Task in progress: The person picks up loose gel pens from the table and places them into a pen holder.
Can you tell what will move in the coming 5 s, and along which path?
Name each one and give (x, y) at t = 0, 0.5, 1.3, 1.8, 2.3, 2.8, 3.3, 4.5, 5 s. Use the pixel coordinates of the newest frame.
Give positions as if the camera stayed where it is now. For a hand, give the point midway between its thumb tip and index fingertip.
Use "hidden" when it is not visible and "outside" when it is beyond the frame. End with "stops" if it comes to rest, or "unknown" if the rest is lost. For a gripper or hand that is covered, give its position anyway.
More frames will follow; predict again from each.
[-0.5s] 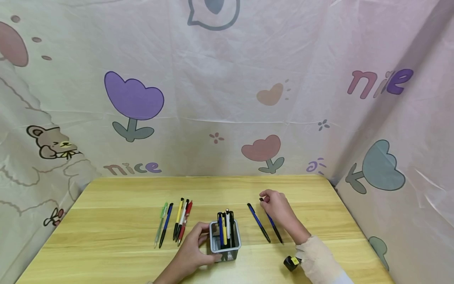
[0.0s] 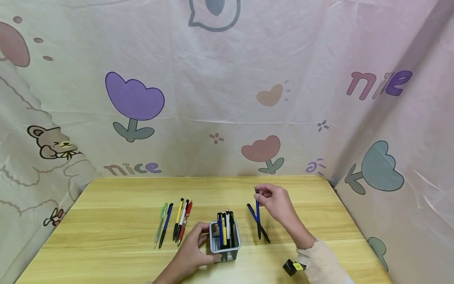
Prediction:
blue gel pen with black grip: (258, 214) (252, 209) (235, 218) (231, 227) (230, 230) (230, 231) (231, 231) (227, 230) (227, 230)
right hand: (250, 194) (248, 189) (232, 202) (226, 213) (223, 218) (223, 221) (225, 220) (240, 206) (245, 204)

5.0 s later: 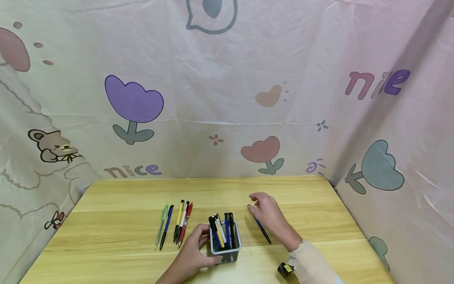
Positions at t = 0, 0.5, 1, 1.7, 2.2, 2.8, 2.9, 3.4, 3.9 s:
blue gel pen with black grip: (260, 226) (259, 225) (260, 223) (263, 224) (263, 223) (257, 215) (256, 214) (252, 211) (246, 208)
right hand: (245, 205) (245, 208) (246, 208) (246, 212) (246, 211) (245, 199) (245, 198) stops

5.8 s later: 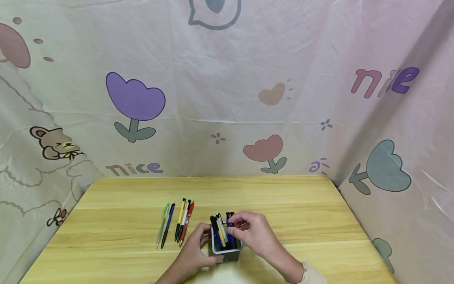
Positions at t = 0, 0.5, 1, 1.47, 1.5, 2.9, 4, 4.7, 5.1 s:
left hand: (214, 246) (214, 247) (215, 247) (215, 247) (215, 247) (214, 247) (212, 247) (159, 215) (155, 224)
right hand: (224, 230) (226, 226) (231, 221) (242, 218) (242, 220) (227, 242) stops

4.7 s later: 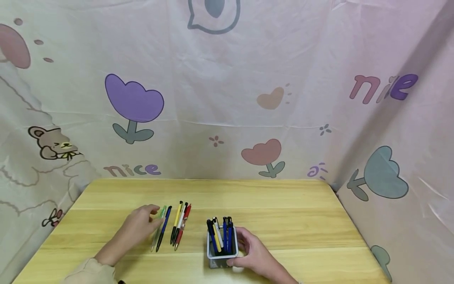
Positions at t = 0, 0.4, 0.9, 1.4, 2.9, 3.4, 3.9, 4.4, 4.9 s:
green translucent gel pen: (158, 228) (158, 227) (156, 222) (152, 226) (190, 210) (207, 220) (219, 227) (224, 235) (228, 238)
left hand: (155, 217) (151, 227) (149, 229) (147, 225) (184, 208) (202, 219) (215, 228) (220, 236) (222, 241)

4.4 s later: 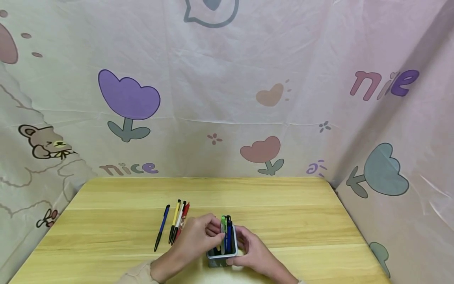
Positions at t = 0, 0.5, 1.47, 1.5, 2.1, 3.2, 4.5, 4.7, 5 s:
blue gel pen with black grip: (162, 228) (162, 228) (162, 228) (162, 228) (162, 228) (161, 228) (158, 217) (166, 214) (178, 213)
left hand: (219, 236) (222, 241) (206, 221) (204, 220) (168, 202) (159, 219) (161, 206) (168, 202) (181, 203)

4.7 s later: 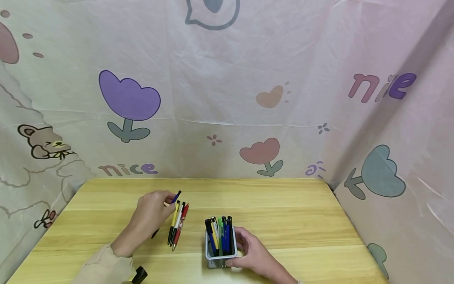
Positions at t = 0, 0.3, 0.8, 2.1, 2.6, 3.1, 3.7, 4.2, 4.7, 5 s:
blue gel pen with black grip: (166, 215) (178, 213) (199, 216) (231, 240) stops
left hand: (168, 203) (180, 203) (198, 209) (228, 242) (229, 245) (228, 243) (211, 227) (185, 210) (171, 210) (169, 211)

